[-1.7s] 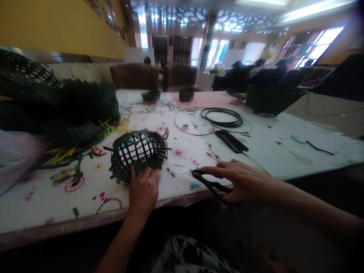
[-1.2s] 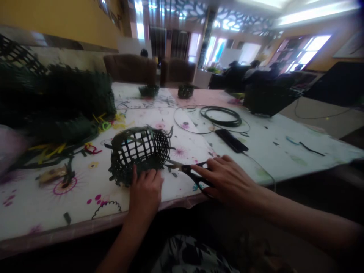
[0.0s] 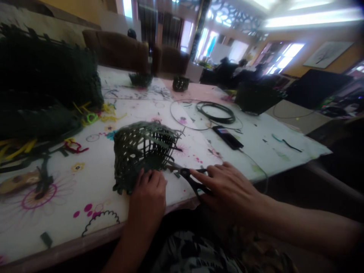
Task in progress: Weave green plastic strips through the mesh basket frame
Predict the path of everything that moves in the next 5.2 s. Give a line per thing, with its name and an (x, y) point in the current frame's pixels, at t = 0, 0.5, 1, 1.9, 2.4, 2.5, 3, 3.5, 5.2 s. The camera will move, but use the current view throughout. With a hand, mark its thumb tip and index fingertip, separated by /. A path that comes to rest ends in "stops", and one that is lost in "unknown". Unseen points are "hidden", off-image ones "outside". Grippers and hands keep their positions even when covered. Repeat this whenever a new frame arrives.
dark green open-weave plastic basket: (145, 154) (140, 155) (141, 155) (140, 156) (139, 156) (142, 155) (143, 155) (139, 153) (137, 150)
black-handled scissors: (192, 177) (191, 179) (188, 180) (188, 179) (189, 178) (189, 178) (189, 177) (188, 176) (212, 158)
left hand: (163, 180)/(164, 174) (163, 181)/(163, 174) (163, 180)/(163, 176) (162, 180)/(162, 176) (161, 180)/(162, 175) (161, 180)/(162, 175) (158, 172)/(157, 169) (156, 164)/(155, 167) (156, 165)/(155, 165)
right hand: (203, 191)/(191, 172) (203, 188)/(191, 170) (201, 190)/(190, 174) (202, 188)/(190, 172) (198, 189)/(188, 173) (199, 189)/(189, 173) (201, 187)/(189, 173) (204, 188)/(191, 171) (163, 165)/(166, 166)

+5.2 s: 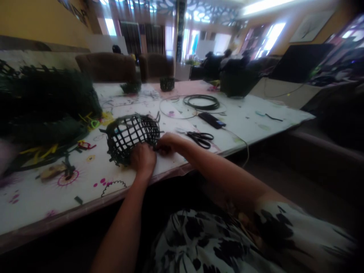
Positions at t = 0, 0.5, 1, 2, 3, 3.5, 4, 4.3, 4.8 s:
dark green open-weave plastic basket: (133, 139) (133, 139) (132, 139) (137, 137) (136, 131) stops
left hand: (149, 148)/(150, 149) (151, 149)/(151, 150) (158, 149)/(152, 150) (154, 149)/(151, 149) (152, 151)/(152, 148) (151, 148)/(152, 144) stops

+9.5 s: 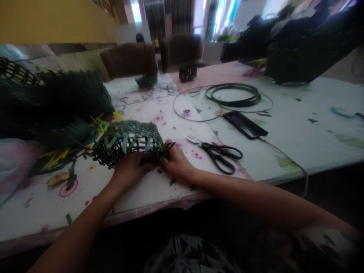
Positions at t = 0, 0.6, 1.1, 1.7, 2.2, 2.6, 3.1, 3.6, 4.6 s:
right hand: (165, 159)/(165, 153) (165, 159)/(165, 153) (165, 158)/(164, 153) (164, 158)/(162, 153) (164, 158)/(163, 154) (164, 158)/(162, 153) (163, 158)/(161, 151) (161, 158)/(161, 150) (163, 180)/(155, 161)

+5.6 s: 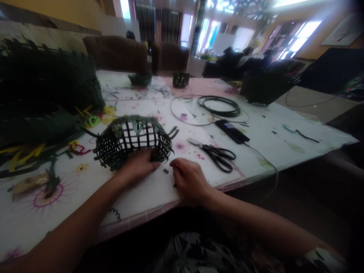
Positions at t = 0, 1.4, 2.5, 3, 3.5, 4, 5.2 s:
right hand: (175, 169)/(169, 168) (162, 174)/(158, 162) (169, 151)/(165, 153) stops

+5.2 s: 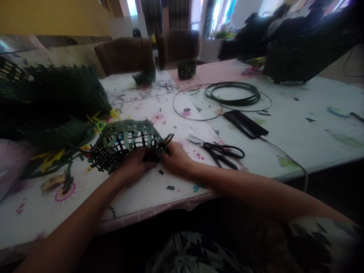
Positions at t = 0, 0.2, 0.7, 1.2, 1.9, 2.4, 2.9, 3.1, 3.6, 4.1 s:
right hand: (164, 153)/(158, 152) (164, 152)/(158, 151) (164, 153)/(158, 151) (163, 152)/(157, 150) (164, 152)/(157, 151) (164, 152)/(157, 150) (164, 151)/(159, 151) (169, 163)/(170, 169) (159, 165)/(146, 160) (162, 165)/(159, 162)

